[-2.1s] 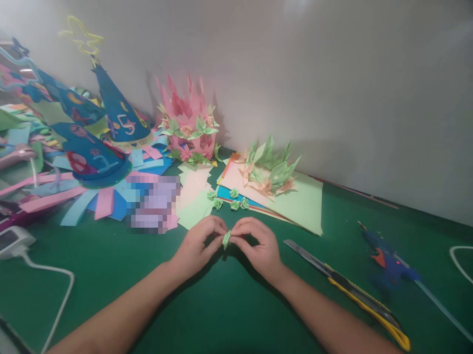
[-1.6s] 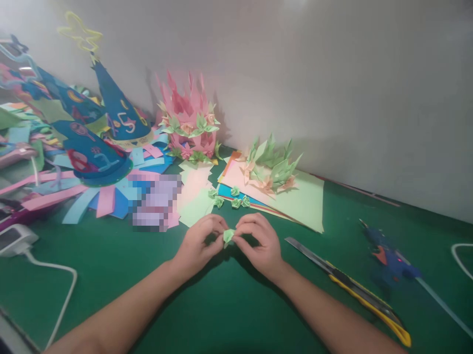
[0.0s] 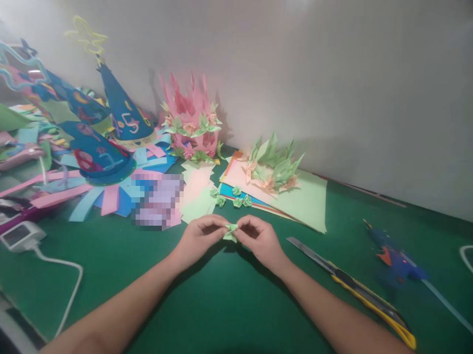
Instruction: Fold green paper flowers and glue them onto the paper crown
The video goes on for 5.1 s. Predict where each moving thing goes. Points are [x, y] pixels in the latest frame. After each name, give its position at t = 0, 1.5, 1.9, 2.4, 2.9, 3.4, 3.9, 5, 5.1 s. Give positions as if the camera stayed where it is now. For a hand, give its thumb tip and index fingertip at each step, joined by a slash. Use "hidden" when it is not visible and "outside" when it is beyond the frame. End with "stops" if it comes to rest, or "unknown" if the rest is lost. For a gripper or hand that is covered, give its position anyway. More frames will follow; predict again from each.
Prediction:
green paper flower: [231, 233] [230, 234] [222, 220] [223, 221] [226, 224] [229, 222] [228, 225] stops
left hand: [230, 231]/[230, 231] [231, 234]/[228, 233] [219, 220]/[214, 219] [219, 224]/[217, 222] [221, 229]/[218, 229] [226, 230]/[226, 226] [226, 224]/[223, 220] [232, 231]/[229, 223] [231, 232]/[228, 224]
right hand: [234, 231]/[239, 232] [231, 229]/[235, 231] [227, 233]/[225, 235] [228, 228]/[227, 230] [230, 228]/[230, 232] [234, 225]/[236, 229] [235, 231]/[232, 236] stops

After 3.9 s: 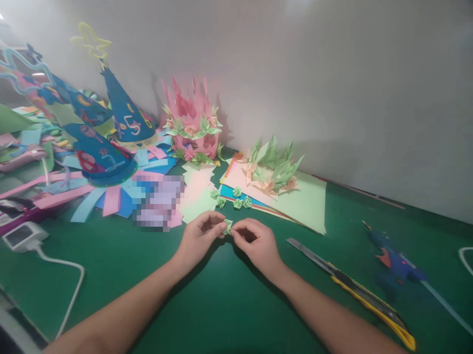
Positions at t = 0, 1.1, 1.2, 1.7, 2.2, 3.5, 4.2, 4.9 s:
green paper flower: [228, 226] [227, 228] [227, 227] [227, 230] [225, 236] [230, 231] [229, 235] [220, 218]
left hand: [226, 224]/[224, 221] [232, 232]/[229, 224] [231, 232]/[229, 225] [230, 231]/[224, 229] [229, 226]/[224, 230] [230, 235]/[231, 224] [230, 230]/[231, 231] [219, 221]/[224, 217]
right hand: [235, 232]/[232, 237] [233, 233]/[232, 234] [233, 233]/[232, 234] [232, 238]/[231, 237] [232, 235]/[231, 238] [238, 234]/[236, 239] [236, 239]/[236, 244] [254, 211]/[241, 197]

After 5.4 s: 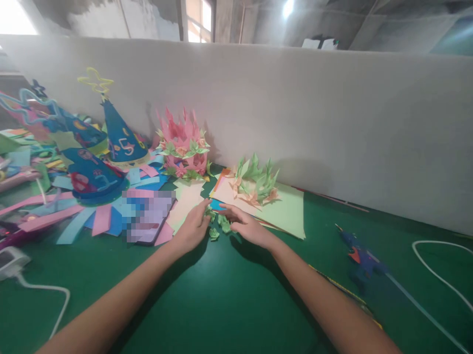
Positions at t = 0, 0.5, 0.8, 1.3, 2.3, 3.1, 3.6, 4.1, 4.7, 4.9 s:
green paper crown with peach flowers: [255, 183] [254, 180] [256, 179] [257, 181] [218, 200] [221, 205] [221, 203] [220, 203] stops
blue hot glue gun: [363, 258] [363, 258] [363, 258] [363, 258] hidden [352, 231] [356, 283] [346, 270] [290, 247] [279, 250]
yellow utility knife: [333, 284] [333, 284] [333, 284] [333, 284] [333, 284] [316, 296] [298, 323] [300, 257] [313, 252] [313, 252]
green paper flower: [214, 234] [229, 257] [243, 309] stops
green paper flower: [225, 226] [236, 262] [245, 290] stops
green paper flower: [236, 226] [235, 238] [253, 275] stops
left hand: [209, 215]/[212, 200] [232, 240]/[237, 233] [242, 269]/[251, 266] [224, 220]/[226, 215] [224, 217]/[230, 219] [227, 222]/[233, 219] [225, 220]/[231, 217] [224, 220]/[229, 217] [223, 227]/[230, 226] [225, 228]/[232, 225]
right hand: [232, 226]/[219, 206] [259, 190]/[253, 180] [252, 190]/[251, 181] [259, 185]/[246, 180] unknown

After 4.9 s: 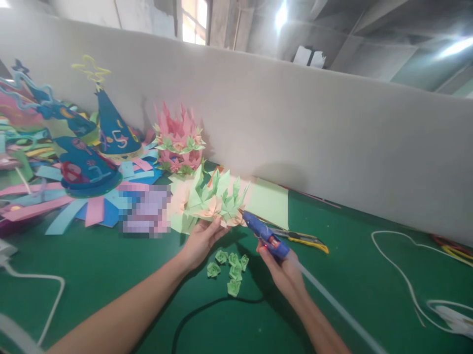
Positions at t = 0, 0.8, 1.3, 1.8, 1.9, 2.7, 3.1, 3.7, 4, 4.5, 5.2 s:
blue hot glue gun: [267, 237] [255, 244] [254, 245] [254, 246] [256, 245] [273, 235] [279, 241] [281, 244] stops
green paper flower: [221, 257] [221, 257] [221, 257] [221, 257] [221, 257] [221, 257] [221, 257] [221, 257] [220, 258] [230, 220] [226, 218]
right hand: [259, 246]/[258, 245] [252, 252]/[254, 253] [251, 252]/[256, 257] [251, 253]/[257, 259] [252, 252]/[257, 257] [269, 242]/[272, 237] [282, 244]/[286, 250] [225, 254]/[227, 262] [223, 255]/[227, 262] [236, 219]/[236, 222] [232, 221]/[232, 224]

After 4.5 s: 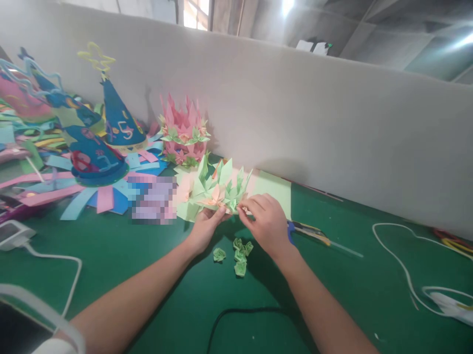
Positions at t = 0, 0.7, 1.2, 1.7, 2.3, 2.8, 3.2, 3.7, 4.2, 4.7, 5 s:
green paper flower: [236, 207] [231, 206] [229, 206] [228, 206] [228, 206] [227, 206] [228, 206] [228, 206] [228, 206] [228, 206] [224, 204]
left hand: [225, 207]/[229, 204] [230, 211]/[231, 209] [229, 211]/[231, 207] [229, 211]/[231, 213] [229, 212]/[231, 217] [229, 211]/[231, 215] [230, 210]/[231, 216] [230, 210]/[229, 218] [230, 210]/[230, 217] [226, 208]/[228, 209] [222, 205]/[222, 210]
right hand: [242, 206]/[241, 210] [238, 208]/[237, 211] [236, 211]/[233, 212] [234, 212]/[233, 213] [235, 212]/[232, 213] [235, 211]/[234, 212] [235, 213]/[233, 211] [236, 214]/[233, 211] [236, 214]/[233, 211] [242, 213]/[237, 209] [257, 221]/[261, 208]

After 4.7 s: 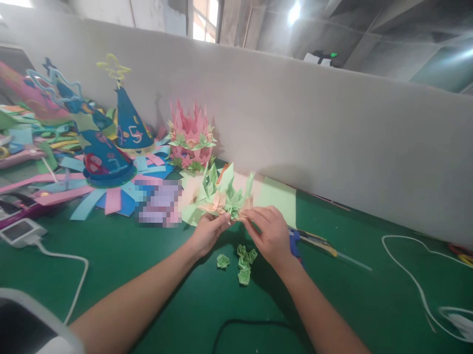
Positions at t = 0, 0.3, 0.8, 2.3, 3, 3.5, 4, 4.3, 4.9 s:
green paper crown with peach flowers: [224, 193] [228, 193] [228, 197] [229, 196] [231, 194] stops
blue hot glue gun: [294, 240] [294, 240] [294, 240] [307, 226] [266, 233] [259, 233] [258, 234] [258, 234] [262, 232]
green paper flower: [233, 212] [229, 209] [221, 201] hidden hidden hidden hidden hidden hidden
left hand: [231, 213]/[233, 215] [227, 211]/[226, 215] [215, 206]/[226, 199] [225, 209]/[223, 209] [228, 211]/[226, 210] [230, 214]/[227, 204] [231, 214]/[227, 207] stops
right hand: [246, 219]/[242, 215] [261, 228]/[265, 215] [245, 219]/[248, 206] [292, 236]/[288, 243] [262, 243]/[260, 234] [260, 244]/[259, 236] [263, 246]/[262, 242] [264, 246]/[264, 246] [268, 244]/[269, 245]

